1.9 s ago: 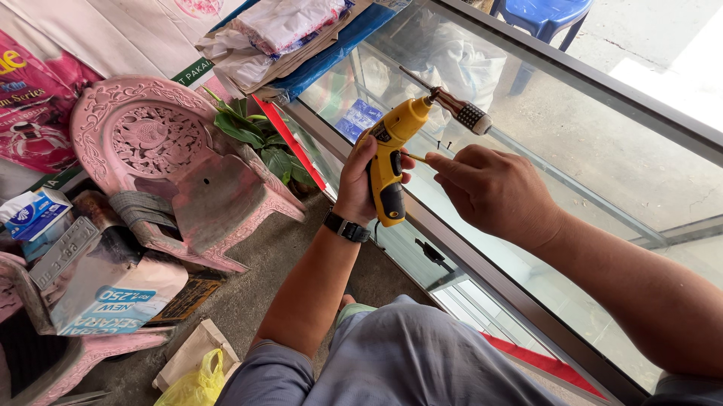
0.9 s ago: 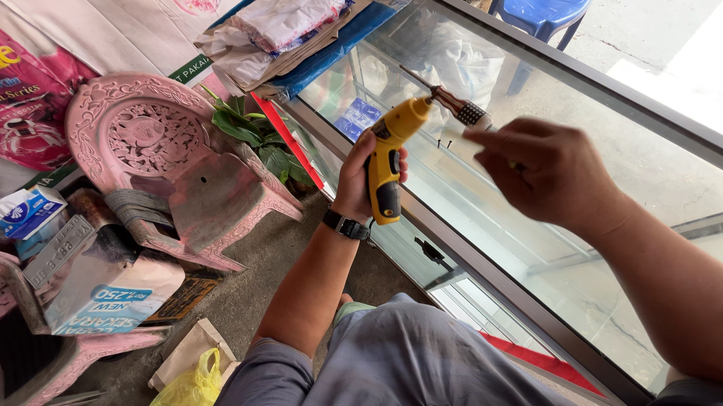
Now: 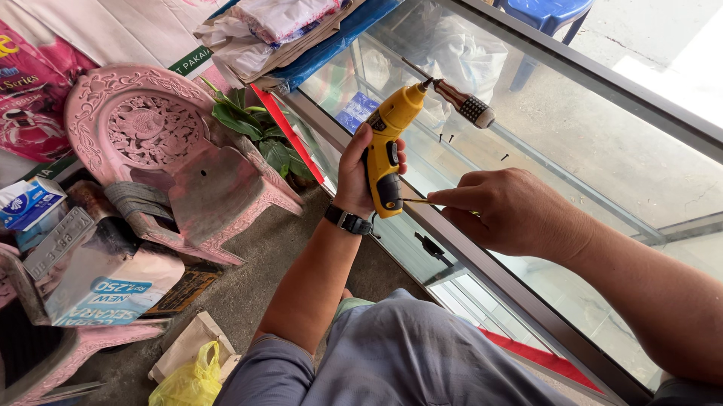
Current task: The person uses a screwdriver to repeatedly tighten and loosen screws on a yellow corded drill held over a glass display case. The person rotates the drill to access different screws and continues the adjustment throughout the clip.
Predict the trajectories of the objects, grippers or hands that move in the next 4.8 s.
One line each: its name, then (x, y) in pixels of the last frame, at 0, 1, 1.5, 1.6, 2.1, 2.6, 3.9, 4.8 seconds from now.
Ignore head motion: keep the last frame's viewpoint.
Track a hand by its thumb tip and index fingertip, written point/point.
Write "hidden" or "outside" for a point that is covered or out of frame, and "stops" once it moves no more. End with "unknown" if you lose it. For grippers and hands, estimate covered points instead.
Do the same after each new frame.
yellow and black drill: (384, 142) (396, 146) (394, 146) (394, 147) (396, 150) (397, 151) (396, 133) (423, 145)
screwdriver with translucent yellow handle: (446, 203) (462, 201) (456, 199) (456, 200) (452, 201) (451, 208) (459, 184) (507, 179)
left hand: (362, 126)/(392, 124) (386, 136)/(389, 126) (382, 135)/(388, 126) (383, 136)/(388, 127) (388, 138)/(387, 130) (389, 142)/(389, 132) (388, 128)/(380, 125) (394, 130)/(441, 135)
right hand: (445, 215)/(427, 201) (461, 209)/(440, 197) (457, 210)/(438, 194) (456, 213)/(438, 197) (460, 213)/(435, 196) (443, 218)/(425, 203) (449, 187)/(437, 178) (422, 211)/(464, 203)

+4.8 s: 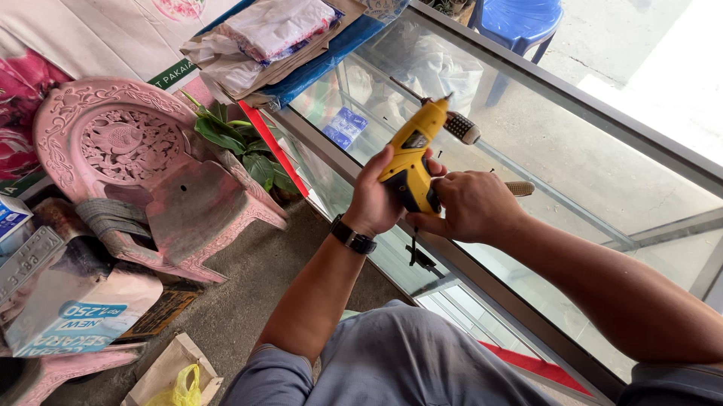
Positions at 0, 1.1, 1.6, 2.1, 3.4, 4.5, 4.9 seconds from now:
yellow and black drill: (412, 158) (415, 151) (371, 167) (384, 171) (354, 188) (386, 187) (365, 158)
screwdriver with translucent yellow handle: (491, 191) (506, 193) (461, 201) (457, 192) (440, 237) (456, 222) (463, 185)
left hand: (384, 143)/(429, 149) (417, 158)/(406, 132) (353, 163)/(363, 131) (402, 180)/(369, 145) (301, 148)/(364, 155) (361, 155)/(387, 149) (354, 140)/(362, 131)
right hand: (412, 222)/(451, 213) (416, 218)/(455, 200) (442, 203)/(429, 189) (439, 192)/(451, 196) (426, 247)/(436, 245) (435, 222)/(449, 226) (451, 187)/(454, 190)

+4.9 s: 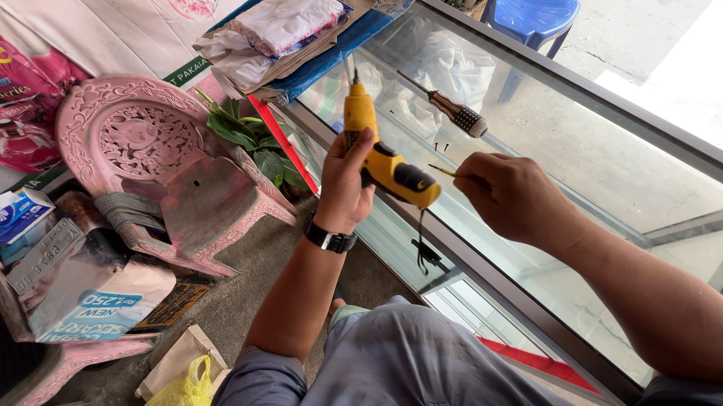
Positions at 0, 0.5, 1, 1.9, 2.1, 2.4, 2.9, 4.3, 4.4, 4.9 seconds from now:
yellow and black drill: (373, 152) (414, 174) (433, 175) (424, 181) (424, 182) (426, 180) (453, 159) (430, 177) (436, 181) (418, 169)
screwdriver with translucent yellow handle: (470, 179) (474, 198) (476, 182) (470, 193) (471, 194) (474, 191) (520, 156) (497, 172) (492, 176) (488, 180)
left hand: (362, 135)/(371, 126) (379, 154)/(414, 154) (443, 201)/(440, 154) (441, 216)/(434, 175) (443, 219)/(434, 176) (443, 218)/(436, 176) (443, 219)/(435, 134) (433, 238)/(419, 141) (438, 249)/(423, 141) (411, 215)/(423, 159)
right hand: (458, 181)/(461, 185) (435, 219)/(436, 156) (436, 209)/(447, 163) (429, 219)/(433, 178) (431, 219)/(436, 180) (433, 218)/(441, 182) (477, 163)/(491, 122) (480, 129)/(468, 132) (477, 128)/(464, 133) (482, 128)/(463, 144)

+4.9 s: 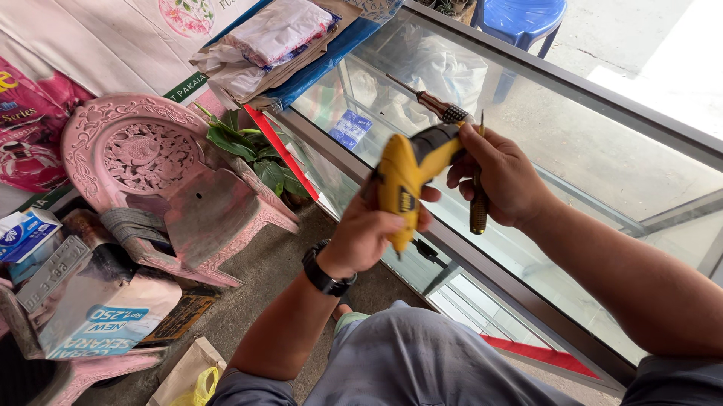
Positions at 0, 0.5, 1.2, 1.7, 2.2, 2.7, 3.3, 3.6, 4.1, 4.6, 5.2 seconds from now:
yellow and black drill: (409, 171) (399, 165) (438, 200) (432, 212) (438, 212) (424, 176) (383, 133) (384, 133) (369, 127) stops
screwdriver with translucent yellow handle: (479, 178) (486, 174) (491, 154) (486, 167) (493, 170) (510, 170) (482, 178) (454, 194) (441, 207) (441, 195) (436, 197)
left hand: (402, 216)/(413, 161) (376, 176)/(391, 169) (452, 186)/(457, 138) (444, 173)/(445, 151) (435, 178)/(437, 143) (418, 229)/(424, 182) (372, 189)/(359, 128) (368, 178)/(364, 130) (367, 167)/(353, 119) (380, 163)/(344, 112) (347, 148)/(348, 112)
right hand: (470, 127)/(452, 144) (450, 176)/(446, 129) (442, 187)/(449, 149) (446, 188)/(442, 157) (450, 179)/(451, 154) (487, 163)/(478, 126) (472, 180)/(461, 186) (442, 207)/(422, 182) (433, 214)/(417, 200) (445, 203)/(422, 188) (436, 208)/(414, 189)

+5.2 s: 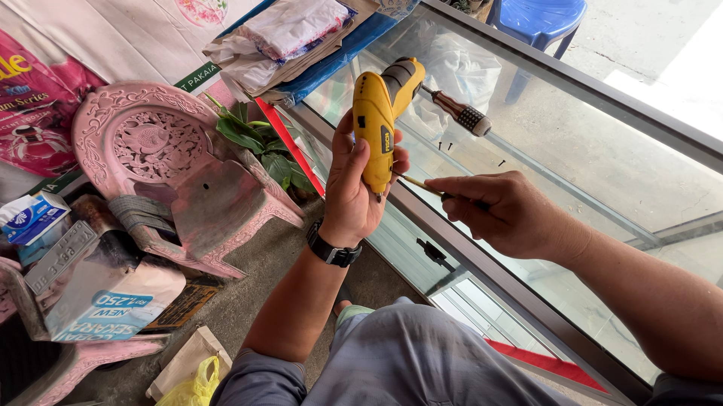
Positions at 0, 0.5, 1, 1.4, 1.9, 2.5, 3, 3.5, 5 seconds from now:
yellow and black drill: (378, 121) (382, 121) (397, 119) (385, 123) (397, 120) (381, 113) (389, 104) (393, 101) (394, 108)
screwdriver with translucent yellow handle: (447, 195) (447, 196) (453, 195) (445, 191) (463, 188) (460, 172) (464, 164) (460, 152) (465, 143)
left hand: (359, 142)/(361, 105) (362, 146)/(362, 108) (385, 149)/(378, 111) (371, 148)/(367, 113) (382, 149)/(375, 112) (362, 136)/(361, 105) (371, 126)/(370, 96) (377, 121)/(375, 95) (381, 122)/(377, 98)
right hand: (447, 207)/(425, 186) (445, 208)/(425, 188) (446, 202)/(441, 196) (446, 203)/(431, 179) (466, 182)/(467, 185) (456, 187)/(466, 151) (457, 182)/(464, 160) (466, 172)/(465, 142) (481, 143)/(486, 117)

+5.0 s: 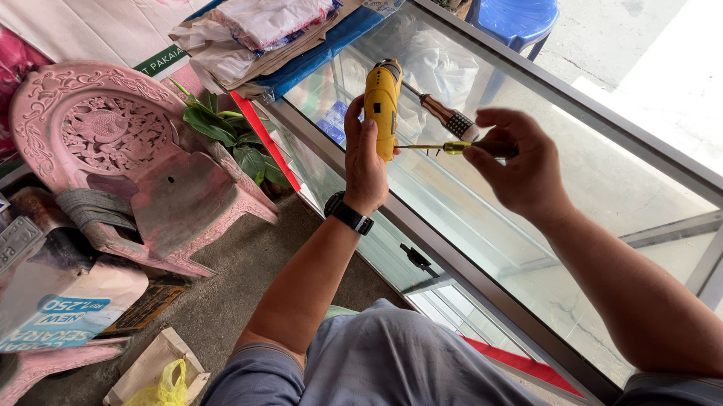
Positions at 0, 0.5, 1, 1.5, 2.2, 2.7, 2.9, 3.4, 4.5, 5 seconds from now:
yellow and black drill: (382, 106) (383, 106) (385, 105) (381, 106) (383, 105) (375, 106) (373, 105) (386, 101) (436, 128) (431, 133)
screwdriver with translucent yellow handle: (454, 148) (453, 147) (451, 155) (448, 155) (454, 155) (448, 134) (456, 132) (467, 177) hidden hidden
left hand: (368, 121)/(364, 94) (369, 118)/(366, 93) (370, 118)/(367, 94) (366, 118)/(362, 95) (368, 118)/(363, 94) (360, 114)/(358, 95) (357, 114)/(358, 94) (374, 123)/(368, 93) (419, 184)/(418, 130) (429, 195)/(418, 131)
right hand: (471, 149)/(476, 122) (465, 154)/(471, 120) (463, 150)/(461, 139) (465, 150)/(458, 143) (457, 165)/(455, 152) (444, 151)/(460, 155) (451, 150)/(469, 156) (463, 182)/(475, 162) (456, 95)/(441, 62) (450, 104)/(442, 76)

